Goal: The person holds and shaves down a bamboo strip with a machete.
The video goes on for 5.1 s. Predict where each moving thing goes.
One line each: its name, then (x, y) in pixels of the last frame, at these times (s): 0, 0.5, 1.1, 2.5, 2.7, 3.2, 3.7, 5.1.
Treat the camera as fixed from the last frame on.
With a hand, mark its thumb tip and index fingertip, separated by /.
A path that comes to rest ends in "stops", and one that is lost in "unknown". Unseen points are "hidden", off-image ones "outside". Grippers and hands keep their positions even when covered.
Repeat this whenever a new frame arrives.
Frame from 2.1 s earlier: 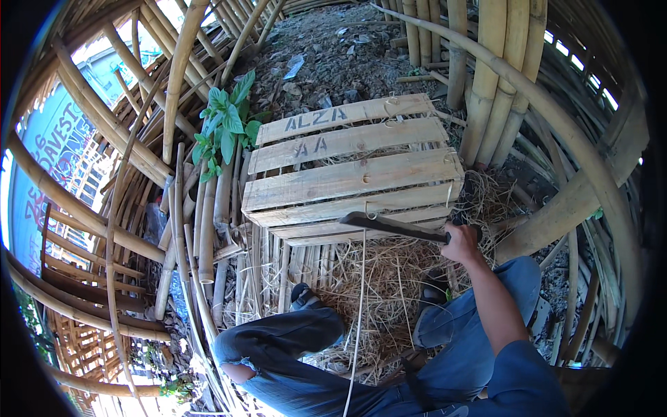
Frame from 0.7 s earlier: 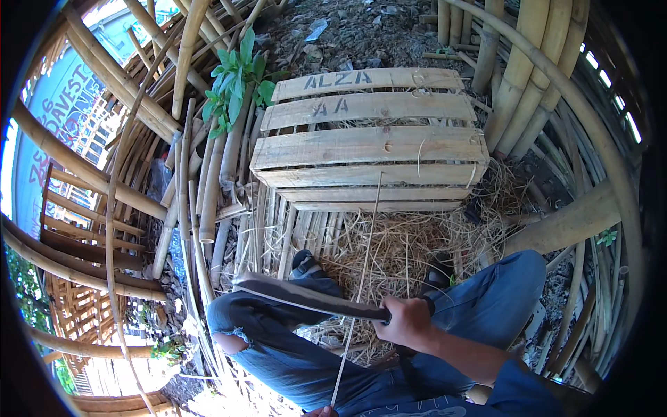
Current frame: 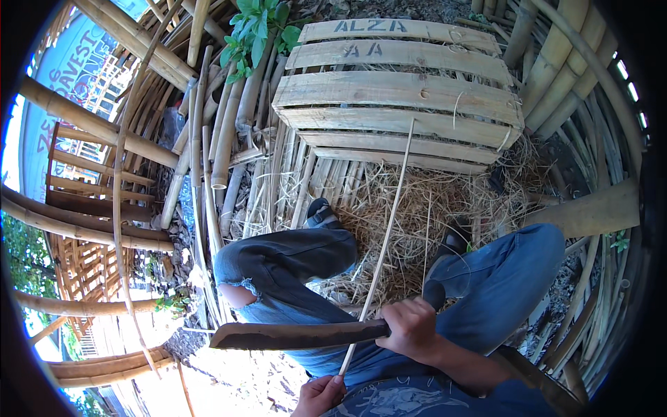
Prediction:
machete with black handle: (331, 335) (337, 332) (349, 303) (355, 297) (361, 290) (445, 181) (327, 312) (404, 196)
left hand: (331, 374)/(333, 386) (339, 380)/(336, 386) (338, 376)/(337, 385) (335, 381)/(333, 390) (335, 380)/(333, 390) (334, 384)/(330, 388) (329, 388)/(328, 390) (329, 378)/(329, 381)
right hand: (383, 328)/(390, 319) (393, 323)/(398, 315) (402, 306)/(409, 298) (409, 298)/(414, 289) (417, 286)/(423, 278) (469, 219)/(475, 217) (387, 317)/(394, 308) (447, 207)/(451, 201)

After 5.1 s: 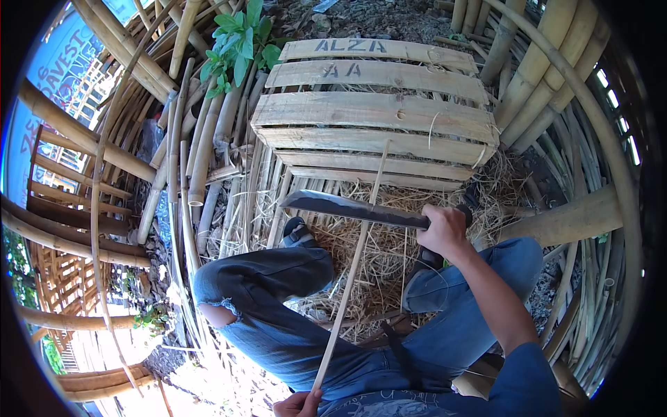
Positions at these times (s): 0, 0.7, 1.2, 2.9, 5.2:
machete with black handle: (379, 215) (391, 191) (369, 215) (406, 155) (380, 164)
thin bamboo strip: (353, 269) (348, 268) (346, 265) (257, 229) (121, 152)
left hand: (313, 394)/(313, 398) (316, 403)/(312, 399) (308, 399)/(308, 399) (245, 344)/(251, 337) (326, 210)/(289, 184)
right hand: (422, 225)/(425, 218) (429, 210)/(432, 208) (412, 225)/(417, 217) (426, 210)/(433, 214) (366, 234)/(364, 228)

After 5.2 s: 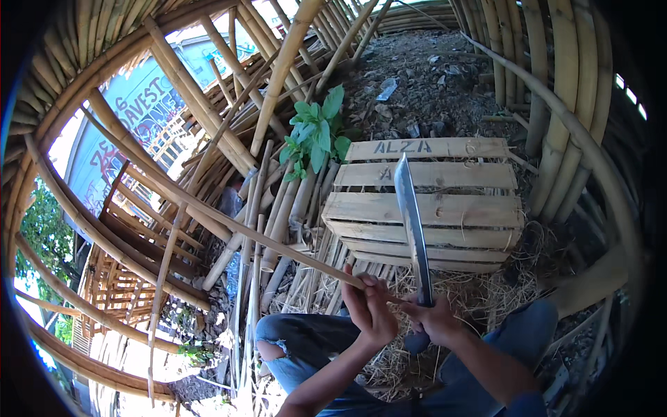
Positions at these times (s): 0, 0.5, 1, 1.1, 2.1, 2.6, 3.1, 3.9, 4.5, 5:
machete with black handle: (419, 253) (400, 265) (406, 261) (391, 268) (361, 320) (358, 316) (369, 315) (372, 317) (380, 321) (375, 331)
thin bamboo strip: (224, 221) (226, 294) (261, 287) (265, 293) (345, 347) (341, 348) (340, 351) (341, 348) (351, 340) (342, 308)
left hand: (370, 286)/(346, 265) (185, 301)/(218, 275) (246, 285)/(277, 292) (249, 296)/(281, 305) (257, 366)/(295, 377) (258, 364)/(292, 376) (250, 365)/(290, 375) (250, 362)/(290, 369) (272, 363)/(305, 361) (261, 315)/(296, 320)
right hand: (403, 308)/(402, 304) (394, 311)/(398, 312) (411, 299)/(415, 314) (413, 307)/(405, 324) (384, 364)/(386, 372) (383, 365)/(381, 372) (388, 364)/(386, 371) (395, 356)/(375, 372) (403, 362)/(376, 383) (396, 378)/(370, 393)

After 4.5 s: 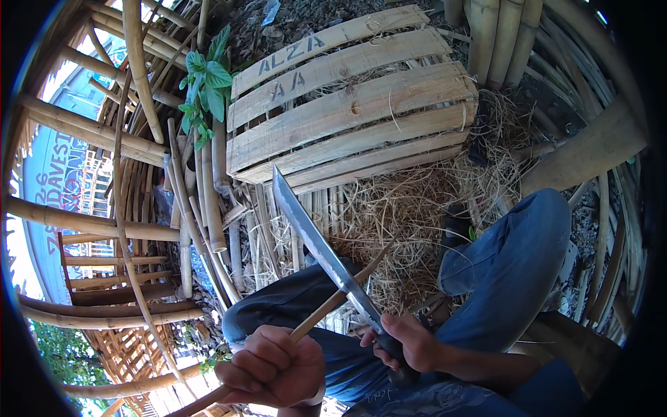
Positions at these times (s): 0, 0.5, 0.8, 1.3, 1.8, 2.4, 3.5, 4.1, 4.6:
machete with black handle: (338, 273) (340, 283) (344, 279) (320, 273) (318, 269) (322, 272) (311, 284) (324, 275) (323, 280)
thin bamboo strip: (297, 334) (267, 297) (267, 296) (287, 319) (288, 321) (294, 323) (292, 321) (297, 325) (299, 327)
left hand: (218, 403)/(254, 382) (180, 352)/(218, 339) (177, 349)/(218, 337) (199, 382)/(241, 368) (204, 384)/(241, 366) (210, 388)/(246, 368) (211, 384)/(246, 365) (213, 392)/(251, 370) (216, 395)/(253, 373)
right hand: (386, 314)/(367, 345) (388, 332)/(369, 355) (393, 320)/(372, 350) (372, 324)/(372, 334) (373, 323)/(376, 337) (373, 325)/(377, 331) (365, 338)/(372, 340) (377, 329)/(378, 334) (376, 328)/(381, 333)

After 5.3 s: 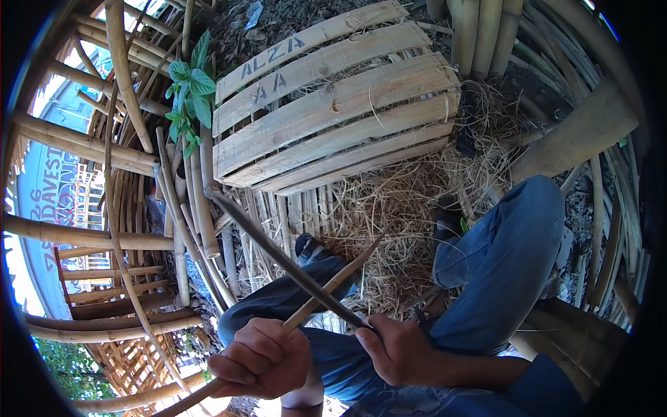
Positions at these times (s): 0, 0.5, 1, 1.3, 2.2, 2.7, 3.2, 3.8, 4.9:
machete with black handle: (304, 280) (326, 269) (303, 289) (316, 275) (309, 282) (313, 283) (317, 282) (334, 272) (350, 261)
thin bamboo strip: (289, 325) (286, 324) (282, 319) (286, 320) (276, 320) stops
left hand: (210, 395)/(247, 372) (210, 391)/(246, 367) (204, 384)/(240, 368) (208, 386)/(247, 370) (203, 384)/(242, 370) (210, 387)/(244, 366) (209, 386)/(244, 367) (207, 386)/(240, 367) (205, 378)/(244, 364)
right hand: (366, 329)/(374, 330) (371, 319)/(378, 326) (364, 328)/(376, 327) (369, 324)/(379, 326) (364, 332)/(369, 330) (367, 332)/(374, 328) (369, 323)/(379, 322) (373, 313)/(381, 312) (383, 301)/(393, 300)

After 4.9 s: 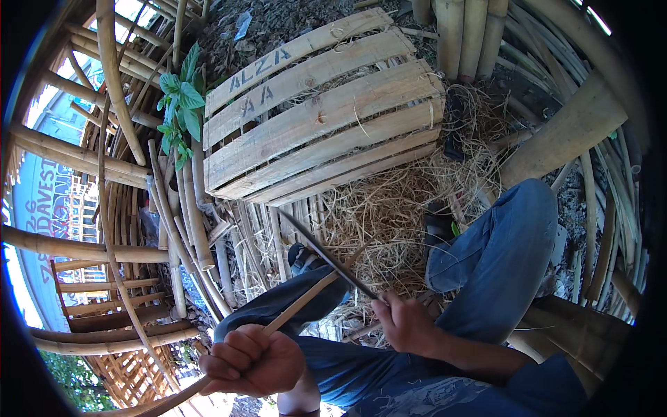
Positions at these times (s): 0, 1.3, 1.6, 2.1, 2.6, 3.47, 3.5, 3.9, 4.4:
machete with black handle: (340, 270) (321, 269) (332, 267) (335, 264) (313, 275) (311, 281) (314, 281) (319, 276) (324, 270)
right hand: (375, 308)/(385, 307) (359, 313)/(370, 324) (364, 308)/(374, 321) (366, 307)/(375, 317) (358, 317)/(368, 324) (365, 313)/(375, 321) (364, 312)/(374, 320) (358, 312)/(371, 321) (365, 306)/(375, 317)

